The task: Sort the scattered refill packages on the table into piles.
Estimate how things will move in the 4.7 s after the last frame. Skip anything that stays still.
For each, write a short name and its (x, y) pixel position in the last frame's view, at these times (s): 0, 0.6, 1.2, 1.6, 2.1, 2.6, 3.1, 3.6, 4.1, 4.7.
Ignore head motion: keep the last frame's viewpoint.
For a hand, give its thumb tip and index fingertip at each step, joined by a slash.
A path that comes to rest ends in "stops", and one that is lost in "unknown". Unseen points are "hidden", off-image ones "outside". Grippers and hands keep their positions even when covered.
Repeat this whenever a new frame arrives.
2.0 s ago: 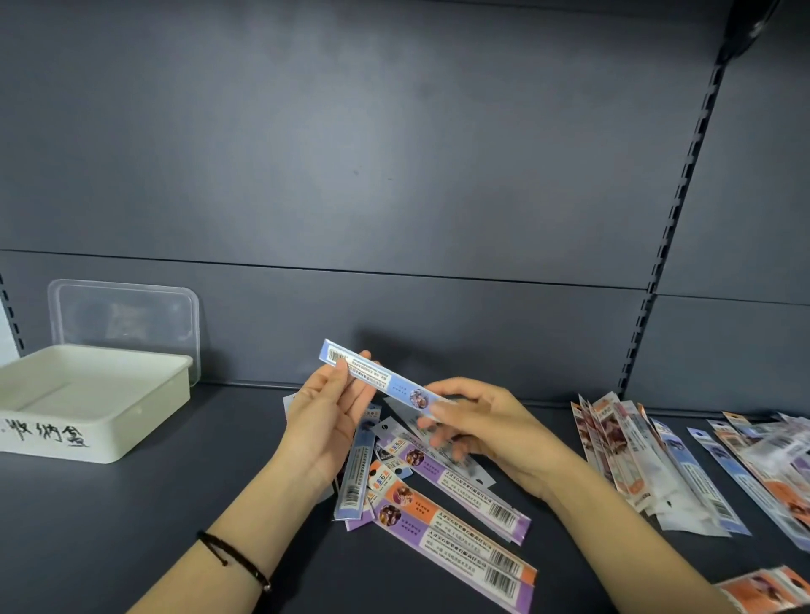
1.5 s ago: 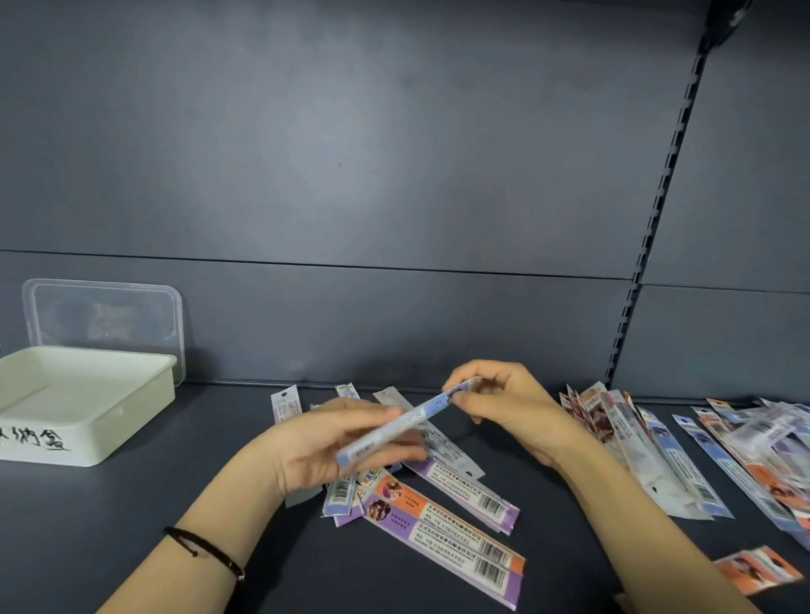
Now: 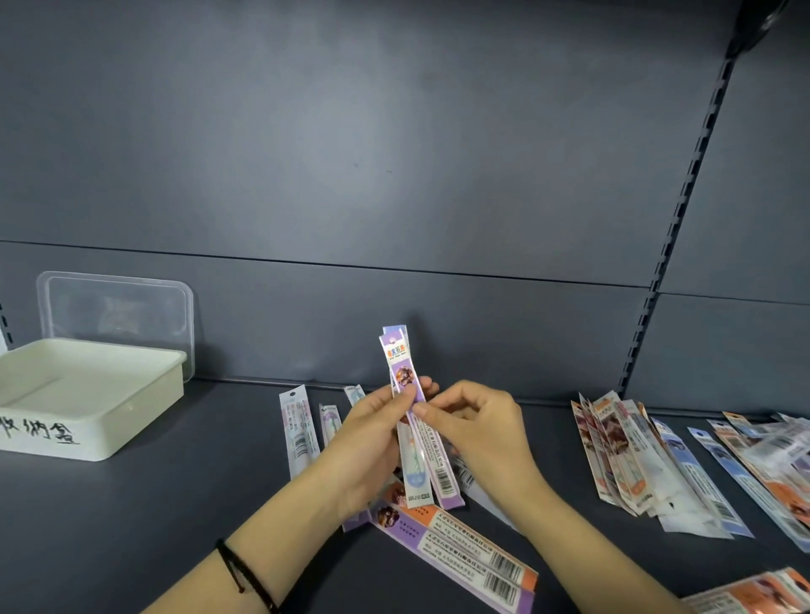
purple refill package: (421, 420) (341, 407) (404, 409) hidden hidden hidden hidden hidden hidden hidden
white translucent refill package: hidden (457, 465) (425, 426) (355, 394) (361, 411) (319, 389) (384, 439) (418, 466) (321, 406) (350, 415)
black-label refill package: (441, 442) (441, 442) (441, 442) (441, 442) (442, 423) (444, 376) (485, 427) (411, 455) (306, 401) (334, 421)
purple refill package: (449, 557) (449, 557) (449, 557) (449, 557) (449, 557) (449, 557) (449, 557) (449, 557) (458, 565) (459, 465)
orange refill package: (462, 537) (462, 537) (462, 537) (462, 537) (462, 537) (462, 537) (462, 537) (462, 537) (462, 537) (474, 490)
left hand: (416, 387)/(438, 388) (341, 368)/(363, 362) (411, 380)/(446, 379) (346, 366)/(354, 356) (369, 365)/(386, 373) (314, 353)/(329, 357) (417, 394)/(429, 405) (425, 370)/(467, 399) (322, 352)/(343, 357) (354, 369)/(373, 375)
right hand: (417, 405)/(422, 412) (438, 459)/(449, 455) (417, 405)/(433, 410) (446, 408)/(454, 419) (471, 428)/(473, 436) (496, 380)/(483, 367) (492, 347)/(484, 356) (440, 375)/(442, 376) (421, 535)/(436, 486) (440, 466)/(447, 454)

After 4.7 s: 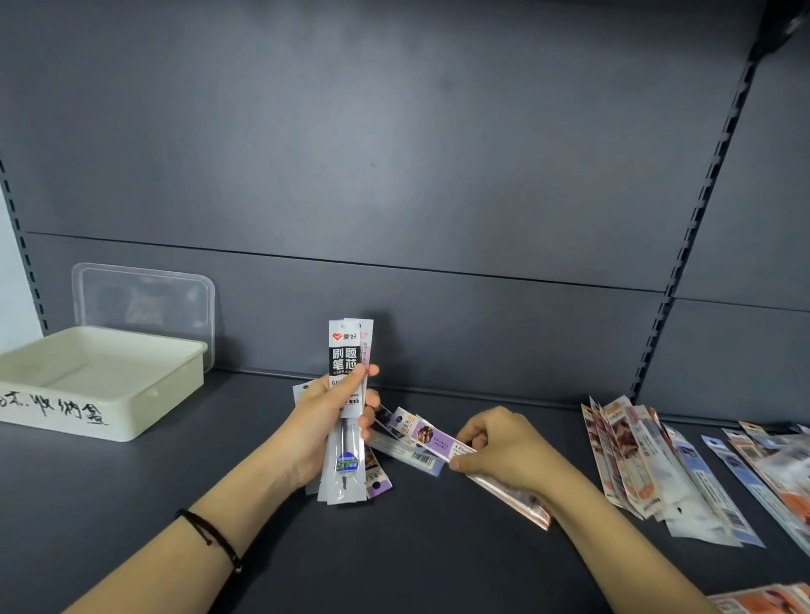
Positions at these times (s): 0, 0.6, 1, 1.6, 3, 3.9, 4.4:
black-label refill package: (346, 411) (398, 416) (388, 424) (340, 380) (298, 376) hidden hidden
purple refill package: (466, 458) (449, 400) (411, 404) (360, 389) (318, 378) (370, 392) (357, 378)
orange refill package: (478, 479) (459, 418) (421, 412) (373, 411) (332, 407) (381, 428) hidden
blue refill package: (395, 447) (395, 447) (395, 447) (395, 447) (411, 434) (364, 394) (333, 392)
left hand: (366, 363)/(384, 370) (398, 360)/(425, 378) (401, 359)/(424, 378) (367, 346)/(386, 360) (322, 335)/(342, 356) (391, 365)/(401, 365) (373, 354)/(379, 367)
right hand: (447, 462)/(454, 450) (434, 396)/(452, 392) (410, 403)/(402, 392) (421, 413)/(403, 399) (440, 449)/(445, 444) (413, 401)/(409, 418) (448, 450)/(453, 447)

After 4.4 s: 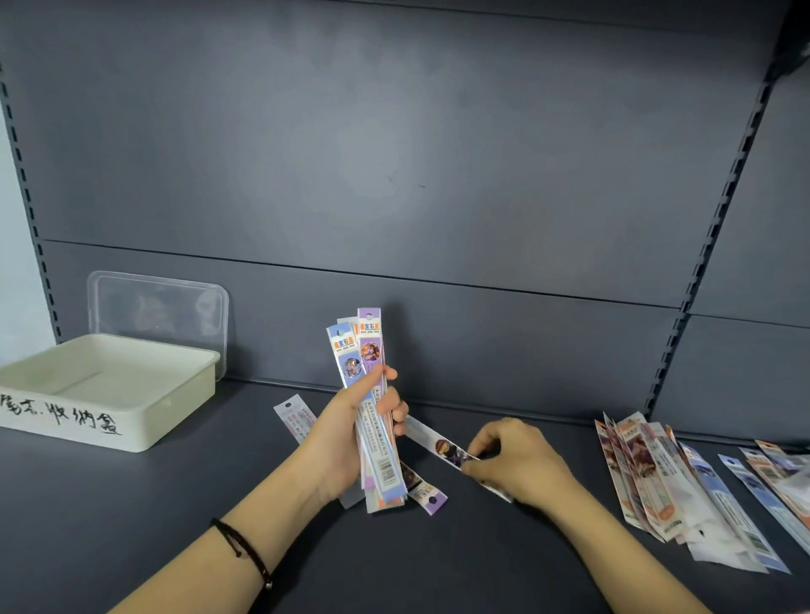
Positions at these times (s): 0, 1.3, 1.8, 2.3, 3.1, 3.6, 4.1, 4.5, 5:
blue refill package: (367, 411) (373, 431) (323, 414) (348, 415) (344, 415) (292, 396) (326, 411) (353, 412) hidden
blue refill package: (453, 454) (390, 429) (339, 410) (364, 411) hidden hidden hidden hidden hidden
purple refill package: (411, 481) (411, 481) (401, 471) (460, 407) (371, 407) (310, 389) (349, 406) (371, 405) (384, 385)
red-label refill package: (308, 430) (308, 430) (308, 430) (308, 430) (308, 430) (380, 439) (414, 428) (395, 383) (370, 398)
left hand: (389, 367)/(395, 380) (396, 365)/(419, 399) (353, 358)/(358, 372) (381, 367)/(390, 379) (390, 361)/(371, 382) (312, 340)/(317, 351) (351, 344)/(366, 375) (379, 354)/(384, 387) (405, 372)/(407, 380)
right hand: (463, 466)/(468, 463) (408, 378)/(421, 376) (423, 484)/(423, 482) (477, 362)/(474, 375) (428, 387)/(419, 389) (399, 453)/(388, 447) (445, 451)/(445, 460) (407, 417)/(399, 420) (390, 429)/(403, 440)

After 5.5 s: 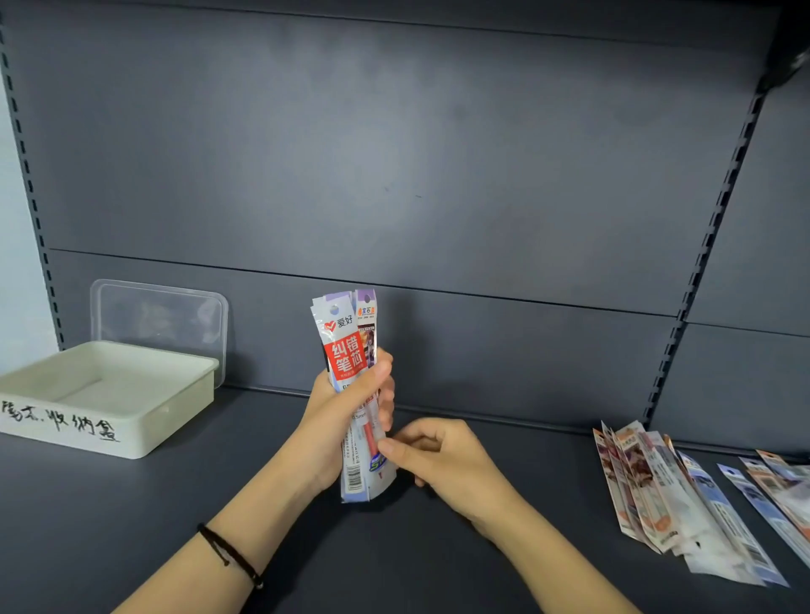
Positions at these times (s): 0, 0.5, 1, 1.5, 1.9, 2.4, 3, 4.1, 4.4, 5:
red-label refill package: (356, 392) (369, 407) (400, 437) (575, 470) (605, 487) (611, 492) stops
red-label refill package: hidden hidden outside outside outside outside hidden outside (771, 451) (782, 474)
left hand: (393, 368)/(391, 372) (408, 400)/(395, 395) (441, 414)/(420, 414) (595, 443)/(594, 443) (619, 414)/(557, 406) (615, 437)/(609, 407) outside/(802, 485) outside outside/(807, 442) outside
right hand: (379, 442)/(384, 452) (431, 449)/(426, 458) (500, 384)/(488, 386) (652, 450)/(644, 452) (674, 453)/(659, 452) (668, 464)/(652, 460) outside outside outside outside

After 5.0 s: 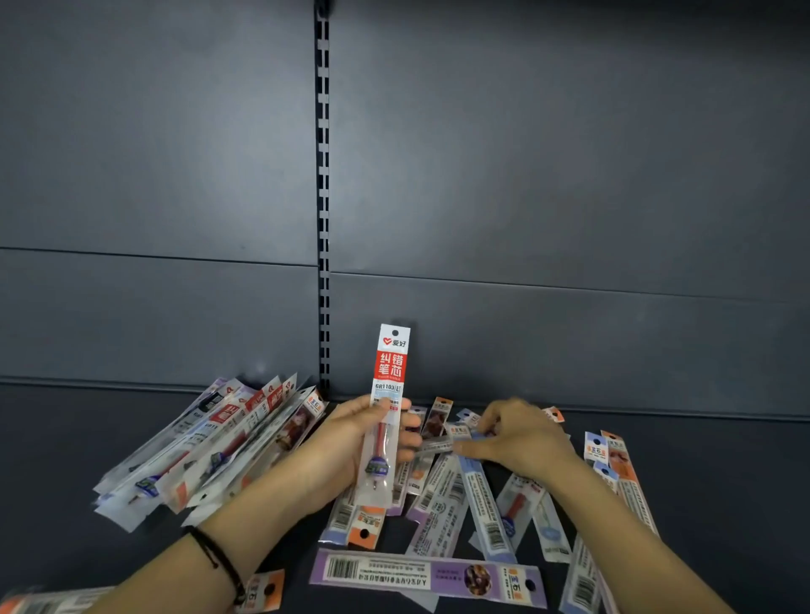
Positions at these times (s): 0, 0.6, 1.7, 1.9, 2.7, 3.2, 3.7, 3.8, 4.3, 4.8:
red-label refill package: (383, 415) (402, 429) (346, 392) (342, 383) (378, 395) (365, 401) hidden hidden hidden hidden
blue refill package: (462, 443) (430, 412) (360, 398) (362, 404) (386, 418) (386, 421) (382, 416) (383, 418) hidden hidden
blue refill package: (482, 500) hidden (469, 382) (481, 402) (387, 423) (371, 418) (376, 424) (378, 427) (402, 429) (388, 423)
blue refill package: hidden hidden (511, 445) (511, 445) (511, 445) (504, 442) (489, 412) (483, 401) (420, 423) (404, 425)
red-label refill package: (513, 510) (513, 510) (513, 510) (513, 510) (513, 510) (513, 510) (513, 510) (513, 510) (513, 510) (547, 521)
left hand: (392, 403)/(413, 406) (413, 401)/(437, 400) (371, 372)/(392, 371) (367, 376)/(389, 373) (404, 375)/(427, 395) (399, 386)/(412, 390) (398, 376)/(414, 384) (401, 384)/(415, 384) (428, 390)/(445, 409) (428, 410)/(436, 403)
right hand: (448, 444)/(476, 443) (439, 367)/(438, 375) (489, 376)/(490, 341) (500, 350)/(507, 344) (465, 394)/(464, 400) (481, 441)/(478, 429) (477, 358)/(479, 354) (490, 343)/(493, 340) (434, 364)/(444, 364) (517, 462)/(526, 433)

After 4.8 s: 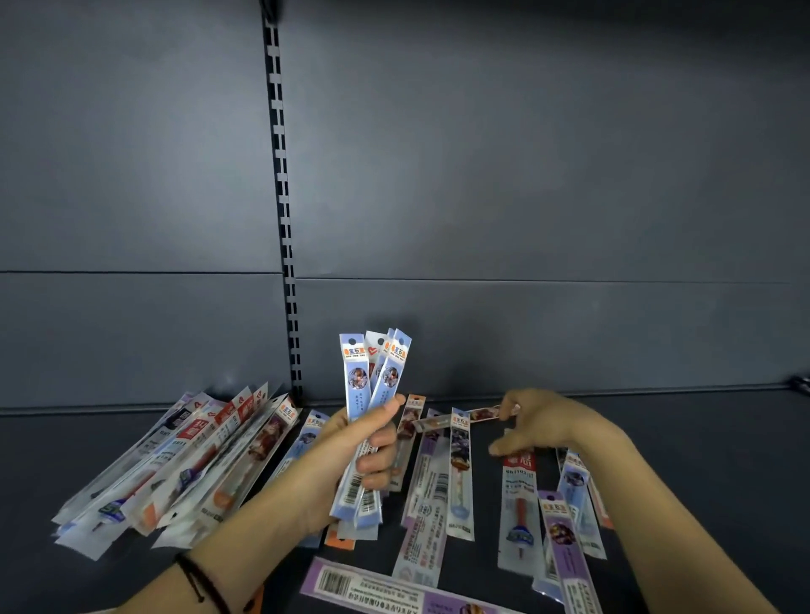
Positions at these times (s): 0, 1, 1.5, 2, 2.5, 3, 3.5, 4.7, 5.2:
blue refill package: (361, 424) (360, 425) (362, 425) (347, 419) (366, 426) (367, 426) (371, 427) (323, 419) (334, 417)
blue refill package: (372, 424) (369, 425) (366, 426) (357, 420) (377, 415) (368, 406) (371, 391) hidden hidden
red-label refill package: (519, 504) (500, 485) (473, 480) (468, 461) (400, 410) (402, 418) (370, 419) (315, 404) (312, 414)
blue and white refill package: (461, 473) (454, 478) (460, 486) (424, 448) (379, 399) (371, 418) hidden hidden hidden
orange refill package: (466, 418) (447, 410) (442, 411) (442, 411) (442, 411) (442, 411) (442, 411) (428, 348) (368, 394)
left hand: (398, 408)/(407, 401) (402, 405)/(402, 411) (399, 405)/(405, 403) (386, 394)/(392, 400) (397, 390)/(417, 396) (387, 381)/(416, 398) (410, 403)/(421, 412) (352, 373)/(374, 382) (361, 375)/(389, 393)
right hand: (489, 450)/(497, 423) (431, 444)/(437, 440) (412, 431)/(423, 438) (417, 424)/(420, 408) (411, 337)/(411, 339) (403, 342)/(408, 354) (409, 341)/(400, 352) (438, 359)/(434, 339) (393, 396)/(361, 370)

